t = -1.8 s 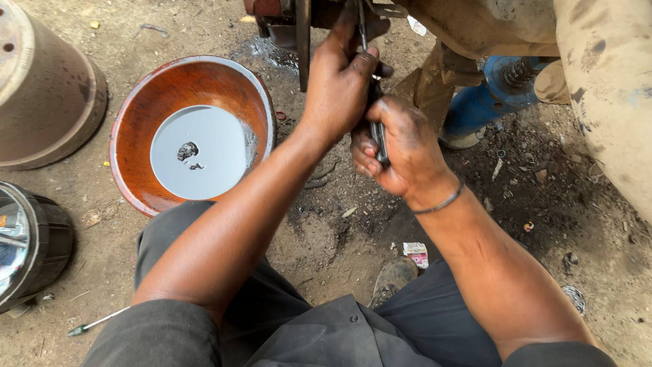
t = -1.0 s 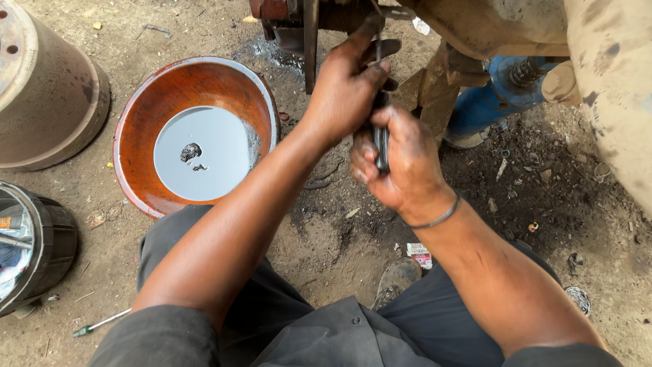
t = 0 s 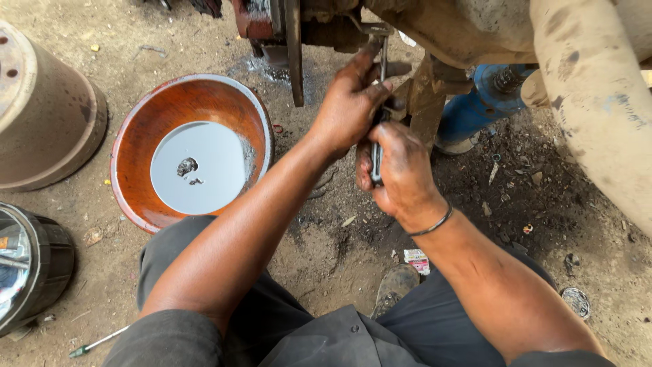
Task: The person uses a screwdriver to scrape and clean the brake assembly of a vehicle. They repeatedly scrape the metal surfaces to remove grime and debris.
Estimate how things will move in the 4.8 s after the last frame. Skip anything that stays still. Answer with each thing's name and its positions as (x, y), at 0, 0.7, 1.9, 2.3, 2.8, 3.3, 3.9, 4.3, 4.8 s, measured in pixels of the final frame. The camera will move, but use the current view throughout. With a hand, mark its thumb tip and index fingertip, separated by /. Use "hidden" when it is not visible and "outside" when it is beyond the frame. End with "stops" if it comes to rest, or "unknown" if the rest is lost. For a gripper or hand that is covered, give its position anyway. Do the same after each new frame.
black-handled screwdriver: (380, 110) (372, 103) (341, 70) (338, 67) (342, 77) (355, 71) (369, 53) (373, 53) (369, 43)
left hand: (387, 83)/(376, 37) (380, 71)/(382, 49) (354, 40)/(344, 55) (351, 36)/(351, 52) (354, 50)/(350, 63) (355, 56)/outside (354, 61)/outside (366, 74)/(368, 12) (360, 56)/(358, 4)
right hand: (378, 132)/(372, 143) (362, 132)/(354, 146) (349, 132)/(317, 153) (341, 125)/(307, 146) (348, 131)/(312, 147) (352, 147)/(372, 88) (380, 111)/(386, 57) (374, 99)/(370, 41) (380, 89)/(385, 46)

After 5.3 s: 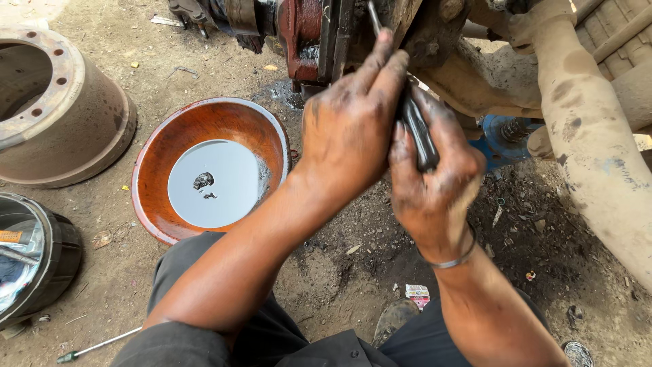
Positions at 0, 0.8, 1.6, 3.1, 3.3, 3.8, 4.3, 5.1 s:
black-handled screwdriver: (401, 85) (395, 72) (394, 72) (401, 103) (395, 108) (379, 130) (383, 110) (385, 111)
left hand: (388, 98)/(395, 45) (384, 99)/(400, 38) (384, 98)/(401, 49) (389, 124)/(399, 81) (392, 114)/(405, 76) (371, 146)/(381, 111) (381, 128)/(390, 94) (375, 137)/(387, 108)
right hand: (401, 121)/(408, 86) (394, 122)/(414, 87) (377, 113)/(402, 73) (400, 147)/(413, 121) (387, 138)/(400, 113) (368, 179)/(387, 146) (364, 168)/(385, 135) (356, 179)/(381, 147)

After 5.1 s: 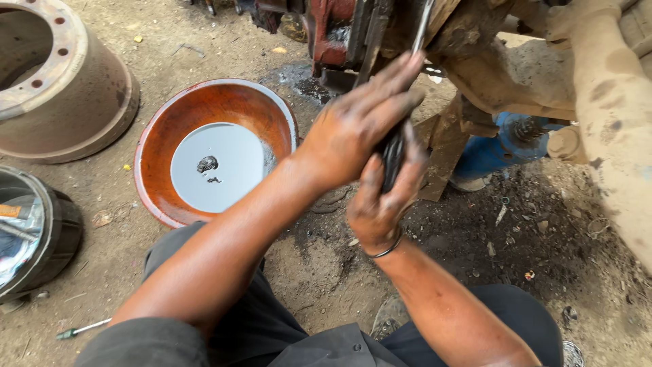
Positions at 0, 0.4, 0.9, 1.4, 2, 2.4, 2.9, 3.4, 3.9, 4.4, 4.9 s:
black-handled screwdriver: (404, 98) (404, 99) (391, 116) (396, 105) (408, 78) (418, 76) (408, 76) (413, 78) (422, 57) (427, 68) (416, 48)
left hand: (392, 126)/(407, 95) (396, 124)/(410, 88) (382, 135)/(393, 108) (388, 126)/(400, 98) (400, 87)/(417, 53) (408, 86)/(429, 49) (400, 91)/(415, 58) (404, 96)/(419, 63) (400, 85)/(422, 43) (413, 78)/(439, 35) (411, 60)/(426, 20)
right hand: (370, 168)/(397, 136) (380, 163)/(402, 129) (378, 167)/(391, 132) (384, 163)/(399, 126) (399, 123)/(406, 93) (404, 125)/(422, 86) (399, 126)/(411, 90) (398, 131)/(416, 98) (415, 89)/(414, 81) (411, 72)/(417, 76) (410, 73)/(411, 71)

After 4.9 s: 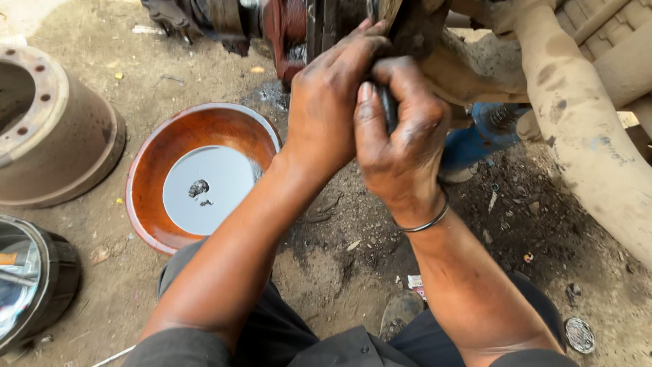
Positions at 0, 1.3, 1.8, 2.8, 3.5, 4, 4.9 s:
black-handled screwdriver: (377, 66) (391, 69) (374, 70) (370, 69) (366, 94) (364, 93) (378, 71)
left hand: (376, 76)/(383, 39) (383, 98)/(398, 50) (371, 96)/(384, 60) (422, 131)/(401, 64) (390, 171)/(364, 121) (387, 175)/(384, 101) (403, 98)/(386, 19)
right hand: (373, 90)/(374, 87) (390, 97)/(387, 93) (358, 116)/(359, 98) (390, 114)/(358, 82) (382, 131)/(350, 98) (370, 129)/(380, 92) (406, 114)/(385, 89)

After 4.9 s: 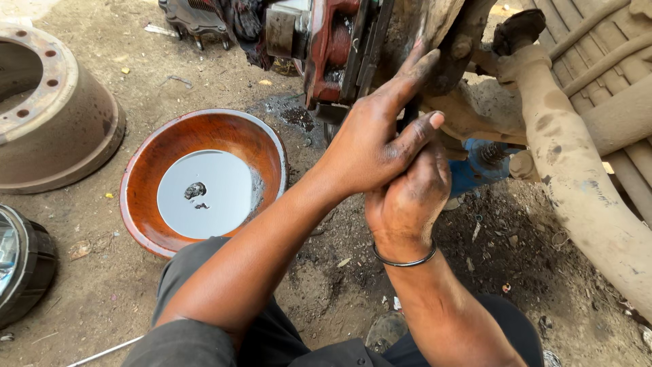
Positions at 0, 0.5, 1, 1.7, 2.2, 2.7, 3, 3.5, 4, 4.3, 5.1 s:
black-handled screwdriver: (411, 97) (419, 92) (412, 94) (410, 107) (413, 97) (423, 92) (408, 91) (412, 99) (409, 95) (406, 98) (420, 109)
left hand: (433, 124)/(428, 55) (421, 100)/(412, 70) (417, 103)/(411, 92) (415, 96)/(415, 94) (407, 98)/(408, 78) (413, 115)/(430, 69) (400, 107)/(414, 61) (403, 117)/(418, 70) (397, 101)/(411, 62) (396, 100)/(409, 65) (409, 124)/(430, 86)
right hand: (430, 138)/(412, 113) (442, 118)/(414, 98) (430, 129)/(405, 136) (417, 130)/(399, 126) (419, 125)/(404, 123) (411, 132)/(424, 108) (405, 124)/(422, 89) (413, 129)/(426, 98) (404, 125)/(424, 82) (400, 127)/(422, 80) (410, 137)/(435, 105)

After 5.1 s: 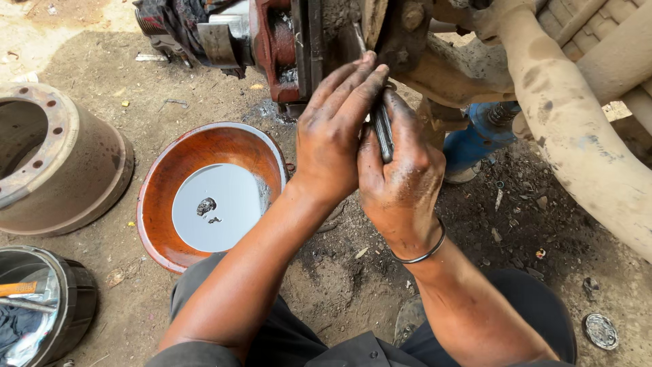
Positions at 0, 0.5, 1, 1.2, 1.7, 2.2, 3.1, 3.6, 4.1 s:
black-handled screwdriver: (374, 94) (369, 78) (374, 79) (365, 73) (369, 83) (362, 92) (365, 88) (357, 81) (377, 89)
left hand: (368, 111)/(379, 67) (368, 100)/(377, 57) (367, 116)/(379, 66) (362, 104)/(370, 52) (369, 94)/(380, 49) (358, 111)/(371, 72) (362, 109)/(367, 62) (358, 95)/(362, 54) (369, 112)/(378, 70)
right hand: (369, 125)/(387, 86) (371, 119)/(383, 91) (376, 113)/(375, 82) (373, 109)/(372, 79) (380, 111)/(363, 101) (387, 98)/(369, 103) (381, 113)/(356, 115) (370, 104)/(354, 93) (379, 127)/(388, 93)

